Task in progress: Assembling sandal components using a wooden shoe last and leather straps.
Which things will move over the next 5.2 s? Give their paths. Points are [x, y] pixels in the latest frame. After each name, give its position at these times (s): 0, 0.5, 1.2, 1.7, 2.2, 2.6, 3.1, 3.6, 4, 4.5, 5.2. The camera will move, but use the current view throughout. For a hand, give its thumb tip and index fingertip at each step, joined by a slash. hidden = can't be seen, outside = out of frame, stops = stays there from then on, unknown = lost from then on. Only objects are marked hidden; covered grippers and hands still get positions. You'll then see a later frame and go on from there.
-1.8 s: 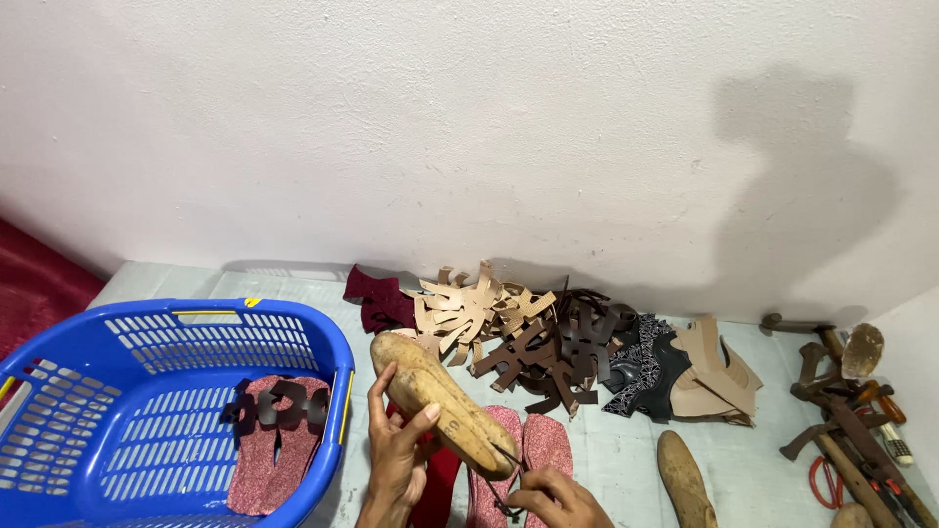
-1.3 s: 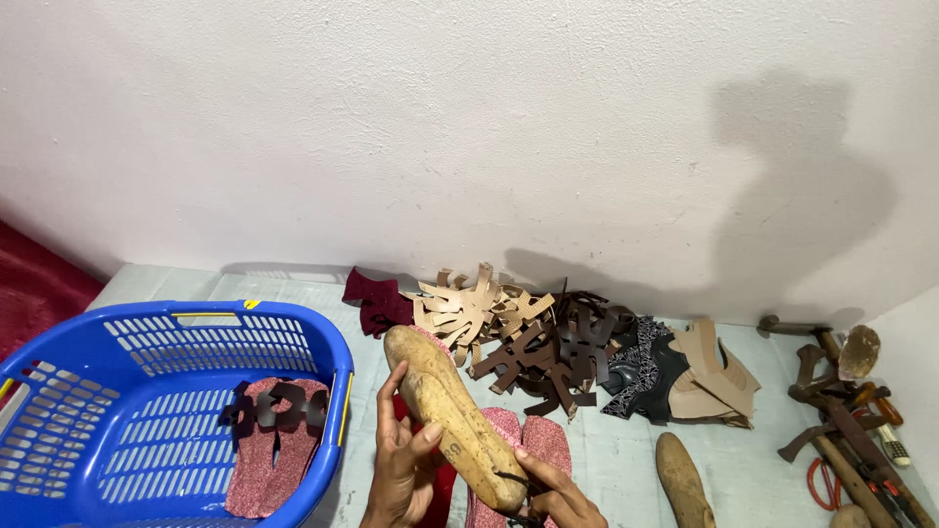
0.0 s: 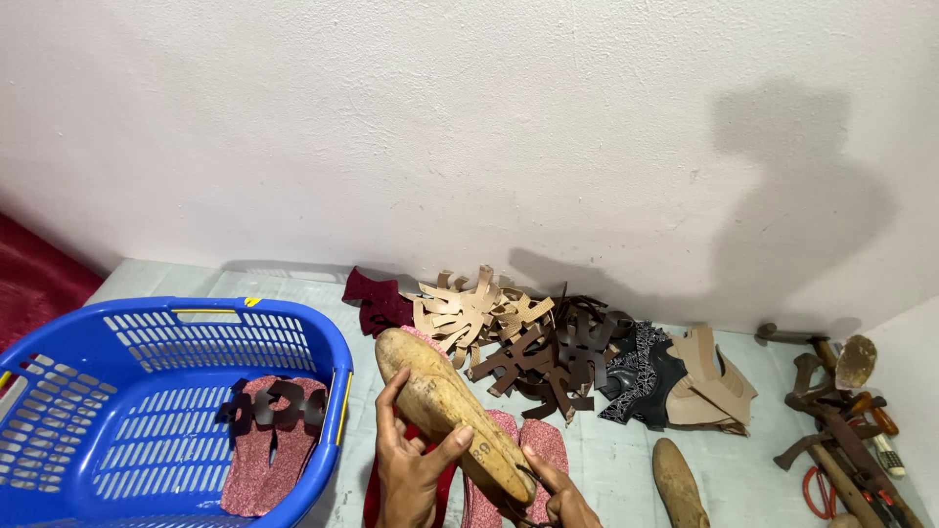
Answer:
wooden shoe last with pink insole: [452, 415] [439, 410] [436, 410] [455, 439] [467, 455] [445, 446] [452, 457] [476, 432] [496, 418] [492, 410] [481, 423]
left hand: [469, 430]/[408, 370] [441, 421]/[389, 369] [406, 416]/[372, 385] [409, 430]/[406, 389] [426, 461]/[428, 392] [432, 485]/[412, 398] [448, 483]/[423, 426] [467, 444]/[446, 406] [494, 436]/[469, 396] [493, 432]/[467, 387] [478, 451]/[453, 397]
right hand: [523, 490]/[536, 473] [530, 500]/[546, 504] [552, 495]/[564, 467] [547, 488]/[558, 466] [544, 481]/[557, 460] [577, 458]/[585, 453] [597, 470]/[605, 467] [591, 432]/[593, 431] [562, 390]/[566, 385] [566, 377]/[566, 362] [612, 361]/[608, 360]

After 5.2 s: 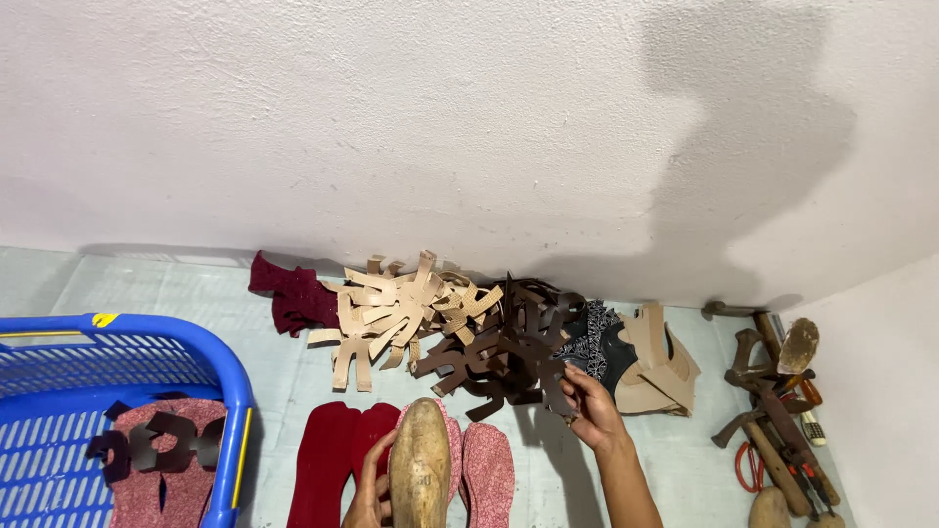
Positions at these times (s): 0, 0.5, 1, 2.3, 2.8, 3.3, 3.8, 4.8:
wooden shoe last with pink insole: [421, 469] [425, 501] [436, 527] outside outside outside outside outside
dark brown leather strap piece: [540, 367] [532, 411] [524, 417] [470, 478] [472, 483] [476, 481] [472, 486] [483, 484]
left hand: [416, 516]/[388, 431] outside/[389, 447] outside/[399, 474] outside/[408, 470] outside/[371, 459] outside/[367, 454] outside/[422, 484] outside/[419, 460]
right hand: [569, 374]/[564, 372] [549, 433]/[553, 399] [547, 469]/[543, 440] [500, 500]/[503, 486] [499, 503]/[528, 478] [504, 505]/[523, 461] [503, 502]/[521, 458] [516, 503]/[514, 477]

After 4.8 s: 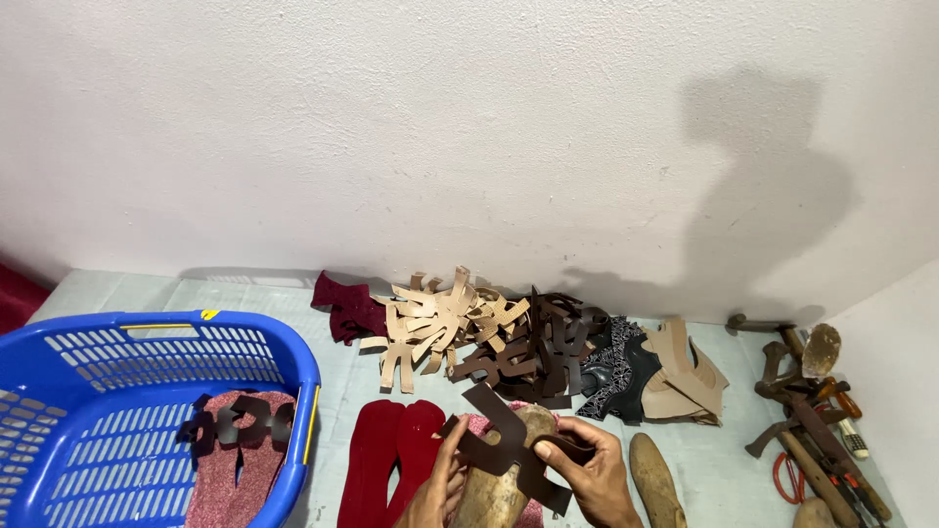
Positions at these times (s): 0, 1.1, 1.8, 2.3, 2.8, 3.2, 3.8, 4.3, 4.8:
wooden shoe last with pink insole: [497, 488] [507, 479] [507, 482] [503, 485] [496, 492] [503, 520] [489, 494] [482, 486] [489, 484]
dark brown leather strap piece: [514, 449] [504, 477] [508, 494] [510, 504] [513, 511] [540, 515] [526, 516] [514, 517] [488, 490]
left hand: [475, 506]/[459, 418] [494, 461]/[477, 416] [511, 496]/[484, 442] [502, 515]/[492, 466] [492, 520]/[484, 468] [486, 527]/[490, 504] [481, 525]/outside [479, 515]/[484, 520] [494, 500]/[482, 457]
right hand: [541, 445]/[539, 430] [527, 473]/[527, 445] [525, 482]/[524, 451] [523, 501]/[520, 456] [546, 483]/[556, 467] [556, 496]/[553, 491] outside [530, 523]/[527, 507] [492, 502]/[504, 421]

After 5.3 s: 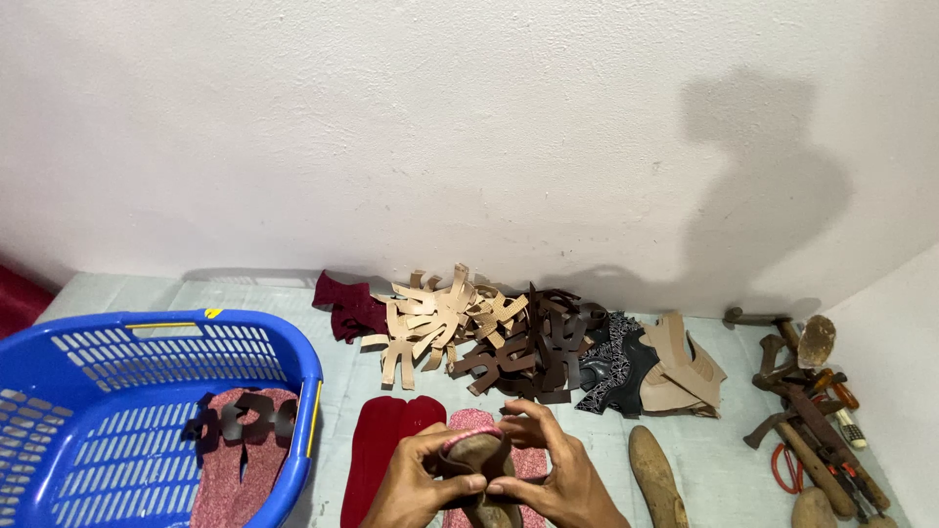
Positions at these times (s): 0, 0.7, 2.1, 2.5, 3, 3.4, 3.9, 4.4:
wooden shoe last with pink insole: [481, 474] [471, 492] [506, 513] [479, 469] [481, 472] [487, 489] [487, 488] [514, 477]
dark brown leather strap piece: [477, 472] [479, 496] [501, 512] [477, 462] [473, 463] [474, 483] [470, 483] [467, 472]
left hand: [481, 490]/[485, 449] [449, 510]/[451, 457] [465, 508]/[468, 497] [462, 473]/[456, 441] [463, 474]/[458, 430] [477, 520]/[468, 461] [475, 525]/[477, 484] [478, 491]/[476, 475]
right hand: [490, 489]/[512, 401] [544, 472]/[537, 464] [521, 498]/[507, 491] [477, 502]/[521, 398] [485, 523]/[514, 401] outside/[504, 416] outside/[500, 426] [521, 515]/[509, 418]

